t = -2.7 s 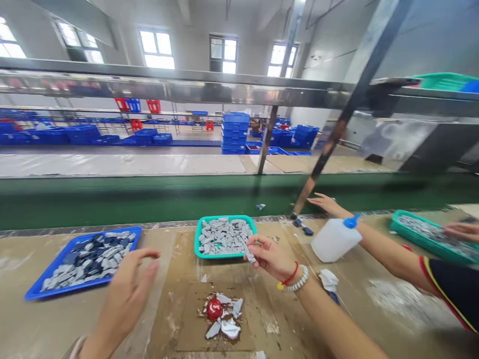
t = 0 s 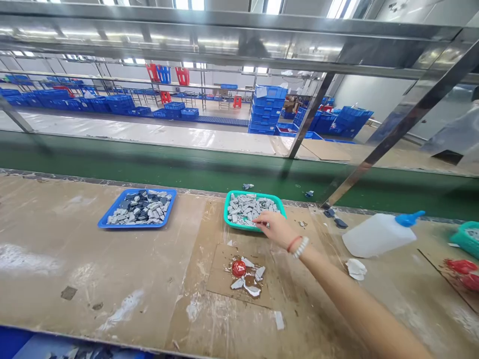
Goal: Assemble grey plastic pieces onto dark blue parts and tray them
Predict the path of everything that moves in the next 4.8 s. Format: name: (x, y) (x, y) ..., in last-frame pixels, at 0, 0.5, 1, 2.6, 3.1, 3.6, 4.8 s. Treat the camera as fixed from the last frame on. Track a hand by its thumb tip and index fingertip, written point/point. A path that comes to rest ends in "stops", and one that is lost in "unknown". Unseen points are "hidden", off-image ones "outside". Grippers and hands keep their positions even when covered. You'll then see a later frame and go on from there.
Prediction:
dark blue plastic part: (248, 185) (248, 185) hidden (244, 294) hidden hidden hidden
dark blue plastic part: hidden hidden hidden (265, 189) (265, 189) (265, 189) (189, 266)
right hand: (257, 224)/(251, 225) (244, 214)/(243, 214) (275, 280)/(271, 279) (265, 324)/(248, 317) (248, 213)/(247, 211) (239, 215)/(240, 213) (263, 283)/(262, 280)

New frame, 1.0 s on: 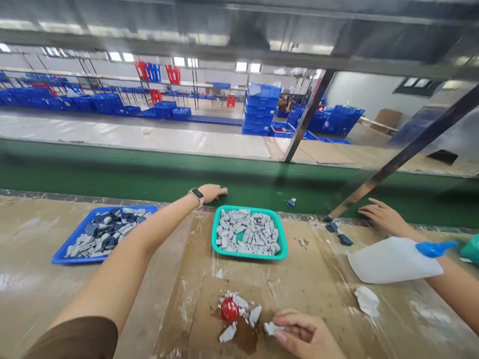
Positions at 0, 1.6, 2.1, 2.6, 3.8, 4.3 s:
dark blue plastic part: hidden (261, 229) (261, 229) (261, 229) outside outside
grey plastic piece: hidden hidden hidden hidden (257, 338) (253, 347)
left hand: (232, 191)/(229, 184) outside unknown
right hand: (276, 337)/(271, 328) outside (242, 235)/(241, 232) (232, 236)/(233, 233) (262, 342)/(259, 334) outside/(253, 352)

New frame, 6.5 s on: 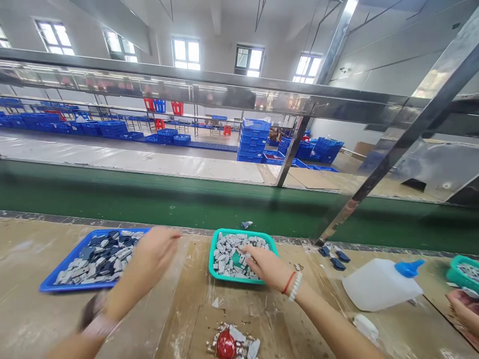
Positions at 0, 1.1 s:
dark blue plastic part: (246, 224) (198, 250)
right hand: (248, 261)/(243, 258) outside

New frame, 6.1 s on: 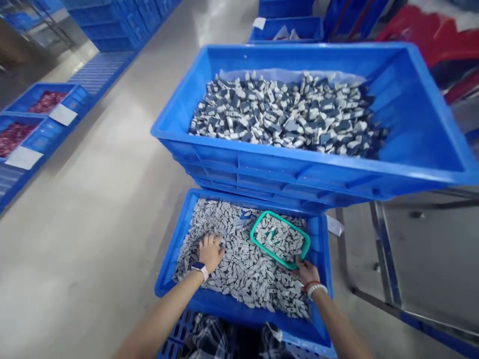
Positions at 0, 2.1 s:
left hand: (222, 245)/(220, 235) (245, 255)/(246, 254)
right hand: (296, 253)/(294, 254) (259, 258)/(244, 257)

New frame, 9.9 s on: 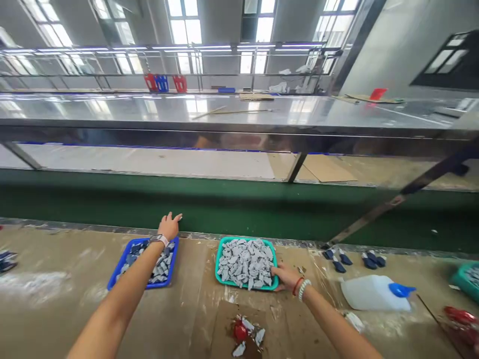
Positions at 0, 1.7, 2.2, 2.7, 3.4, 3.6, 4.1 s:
grey plastic piece: hidden (309, 349) (293, 355) outside (282, 358) outside outside
right hand: (266, 266)/(267, 272) (308, 355)/(306, 348) unknown

